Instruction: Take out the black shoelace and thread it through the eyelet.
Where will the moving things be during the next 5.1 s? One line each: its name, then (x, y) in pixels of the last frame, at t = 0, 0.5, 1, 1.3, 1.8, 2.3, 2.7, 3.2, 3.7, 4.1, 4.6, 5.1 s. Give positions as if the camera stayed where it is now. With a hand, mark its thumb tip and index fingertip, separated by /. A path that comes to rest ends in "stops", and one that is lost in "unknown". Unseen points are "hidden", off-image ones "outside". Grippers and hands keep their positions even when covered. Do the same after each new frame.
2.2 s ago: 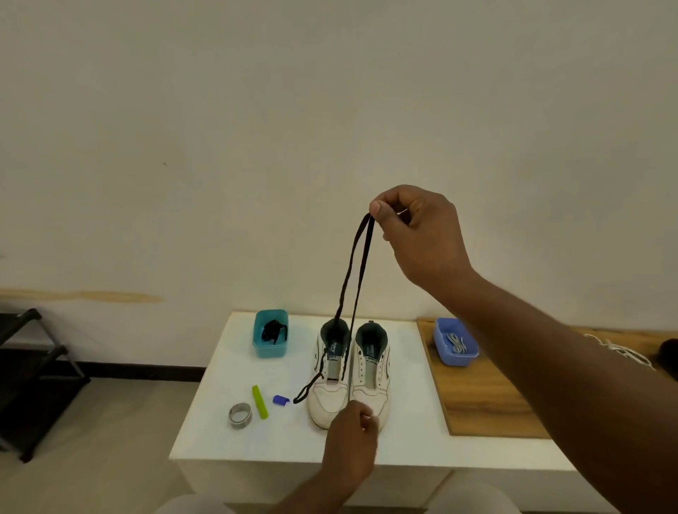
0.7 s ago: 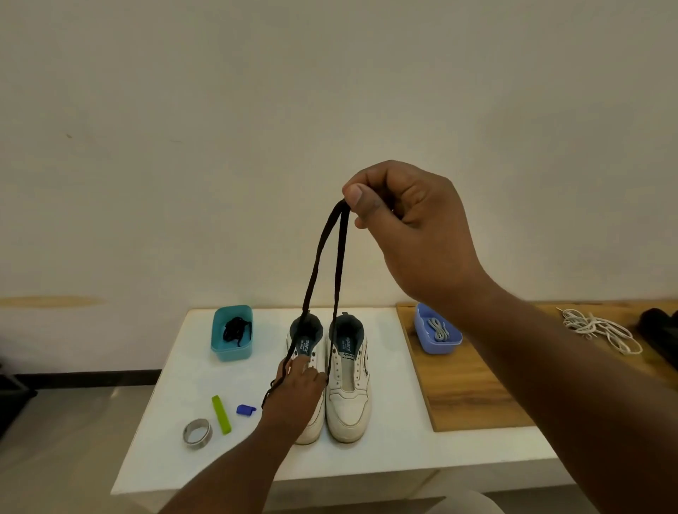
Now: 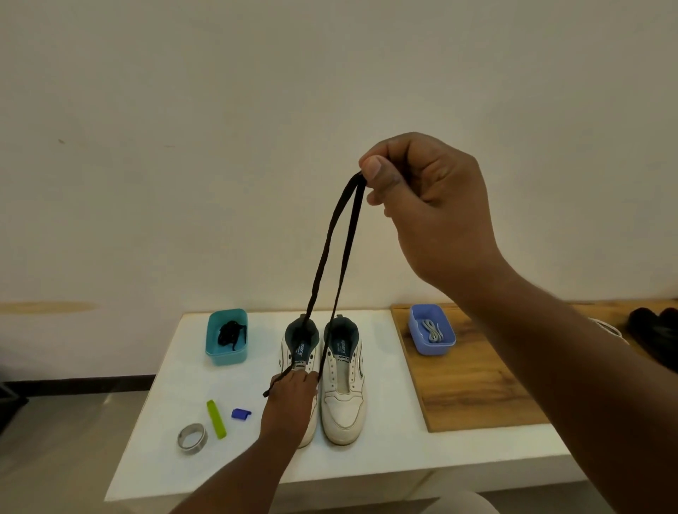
black shoelace: (326, 270) (338, 267) (338, 266) (338, 261) (335, 255) (330, 253) (319, 257) (310, 258) (307, 259) (323, 265) (326, 410) (322, 395)
white sneaker: (301, 371) (300, 371) (301, 368) (301, 368) (301, 367) (302, 372) (300, 381) (300, 383) (302, 390) stops
left hand: (305, 427)/(309, 406) (299, 390)/(310, 380) (302, 394)/(310, 383) (302, 395)/(308, 382) (297, 417)/(310, 397) (310, 424)/(319, 381) (315, 427)/(279, 393) (307, 422)/(277, 385) (330, 317)/(324, 294) (270, 221)/(287, 206) (242, 357)/(258, 360) (286, 388)/(292, 385)
right hand: (375, 161)/(366, 169) (390, 159)/(381, 167) (392, 152)/(383, 158) (401, 144)/(391, 152) (394, 132)/(382, 138) (385, 123)/(375, 133) (377, 92)/(366, 108) (357, 55)/(350, 79) (333, 64)/(331, 91) (357, 71)/(351, 96) (415, 264)/(406, 273) (352, 375)/(350, 384)

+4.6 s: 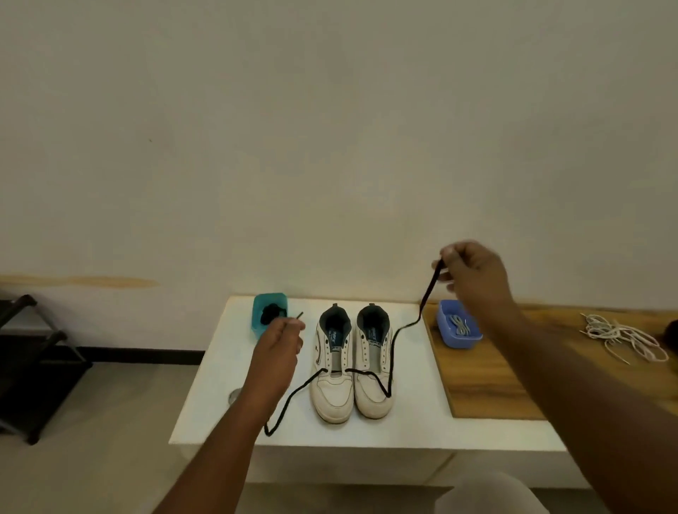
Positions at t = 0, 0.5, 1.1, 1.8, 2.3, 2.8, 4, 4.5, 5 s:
black shoelace: (366, 372) (355, 370) (348, 369) (340, 367) (342, 368) (349, 366) stops
left hand: (294, 323)/(307, 327) (324, 361)/(329, 359) (332, 356)/(336, 352) (336, 363)/(338, 357) (340, 364)/(341, 362) (344, 366)/(341, 355) (354, 379)/(340, 354) stops
right hand: (450, 251)/(441, 259) (383, 355)/(381, 363) (350, 360)/(352, 365) (343, 365)/(348, 368) (350, 362)/(348, 366) (373, 347)/(369, 352) (357, 360)/(355, 361) (356, 364)/(355, 363) (358, 365)/(354, 357)

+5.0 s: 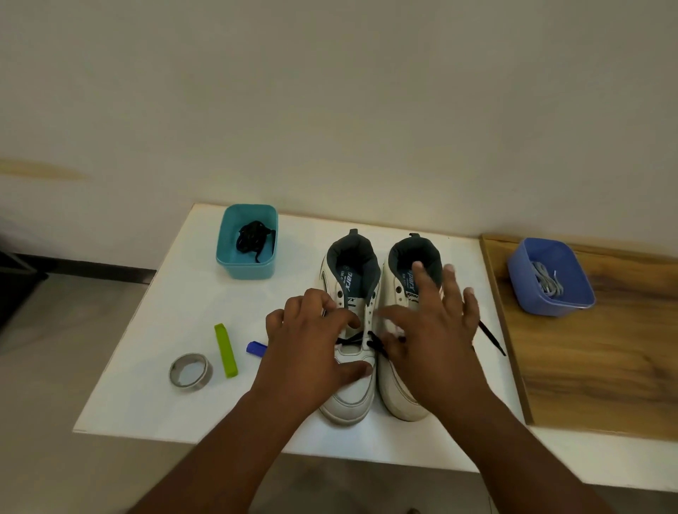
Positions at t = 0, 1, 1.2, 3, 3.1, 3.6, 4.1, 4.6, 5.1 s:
black shoelace: (369, 340) (369, 337) (385, 330) (374, 392) (372, 391) (371, 379) (346, 342) (343, 339) (350, 330)
white sneaker: (350, 329) (350, 327) (352, 328) (334, 319) (334, 319) (334, 319) (331, 329) (334, 327) (337, 318)
left hand: (376, 361)/(357, 316) (379, 358)/(359, 308) (387, 351)/(382, 302) (370, 360)/(387, 361) (378, 354)/(394, 365) (305, 313)/(315, 304) (328, 329)/(330, 325) (332, 327)/(333, 325) (296, 298)/(303, 300)
right hand: (385, 335)/(378, 321) (374, 360)/(385, 344) (422, 322)/(417, 319) (352, 315)/(339, 310) (356, 310)/(344, 301) (361, 316)/(354, 319) (352, 333)/(343, 331) (355, 337)/(339, 335) (372, 325)/(357, 314)

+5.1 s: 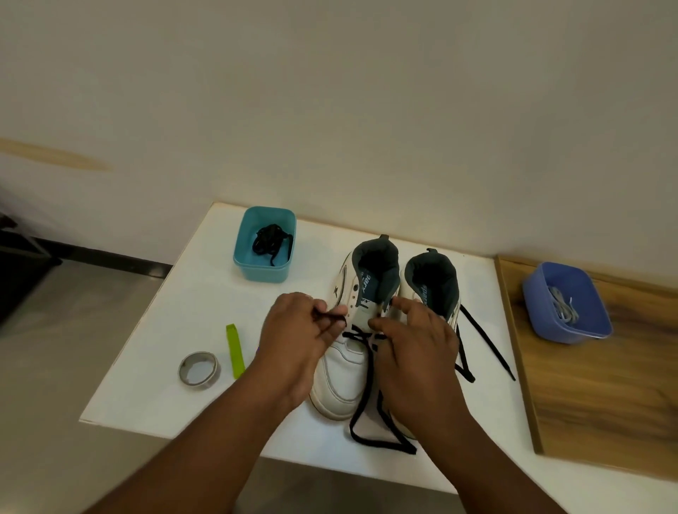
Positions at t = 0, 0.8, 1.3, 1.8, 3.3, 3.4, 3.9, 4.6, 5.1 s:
black shoelace: (363, 341) (355, 343) (358, 338) (358, 341) (363, 333) (353, 330) (359, 330) (360, 343) (367, 343)
left hand: (312, 305)/(320, 308) (329, 283)/(322, 303) (277, 273)/(291, 285) (334, 318)/(324, 335) (329, 308)/(347, 297) (324, 311)/(342, 299) (325, 327)/(317, 293) (346, 308)/(356, 306) (365, 311)/(367, 308)
right hand: (386, 338)/(370, 325) (380, 339)/(361, 328) (350, 348)/(367, 324) (349, 352)/(366, 331) (344, 332)/(340, 303) (359, 325)/(346, 313) (388, 315)/(379, 309) (380, 319)/(389, 310) (383, 328)/(385, 310)

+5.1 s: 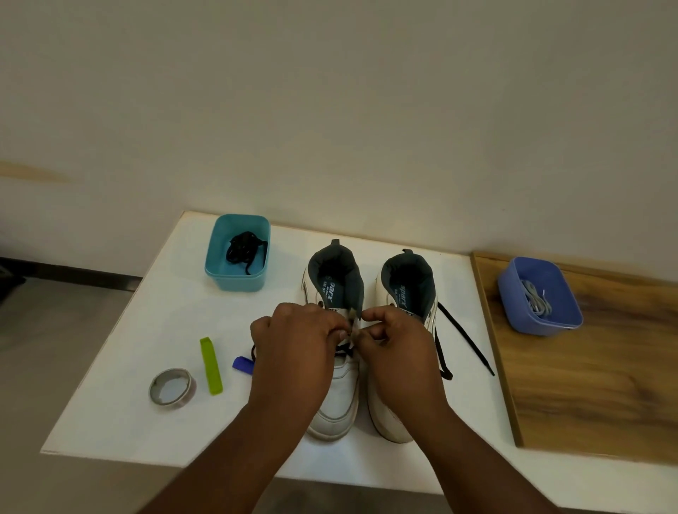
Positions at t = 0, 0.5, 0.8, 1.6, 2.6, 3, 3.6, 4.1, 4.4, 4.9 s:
black shoelace: (344, 348) (351, 349) (348, 350) (349, 351) (343, 346) (345, 347) (343, 344) (341, 344) (359, 340) (365, 338)
left hand: (340, 316)/(343, 313) (340, 334)/(344, 330) (336, 340)/(341, 334) (339, 333)/(348, 327) (362, 366)/(344, 318) (364, 364)/(342, 313) (358, 360)/(336, 307) (357, 358)/(335, 299) (355, 360)/(335, 301) (366, 351)/(340, 287)
right hand: (360, 332)/(361, 314) (365, 334)/(359, 318) (356, 335)/(350, 336) (363, 333)/(363, 345) (355, 340)/(354, 336) (362, 332)/(354, 332) (369, 331)/(367, 334) (362, 339)/(361, 334) (427, 288)/(427, 287) (417, 346)/(415, 336)

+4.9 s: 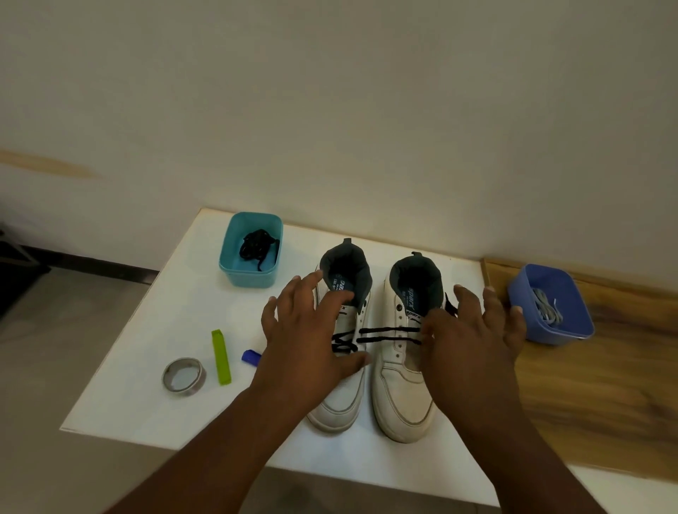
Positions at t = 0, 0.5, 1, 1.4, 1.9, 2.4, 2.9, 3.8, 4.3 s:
black shoelace: (373, 337) (392, 341) (402, 338) (385, 381) (386, 339) (373, 392) (367, 372) (338, 344) (337, 345)
left hand: (373, 349)/(351, 286) (355, 319)/(380, 292) (416, 362)/(406, 358) (354, 290)/(400, 340) (387, 334)/(404, 353) (377, 324)/(375, 359) (354, 308)/(355, 332) (309, 320)/(318, 312) (319, 329)/(325, 320)
right hand: (424, 348)/(423, 338) (436, 367)/(436, 356) (425, 327)/(419, 319) (377, 325)/(381, 320) (391, 298)/(373, 341) (392, 309)/(371, 323) (360, 331)/(354, 335) (347, 326)/(343, 328) (341, 330)/(331, 327)

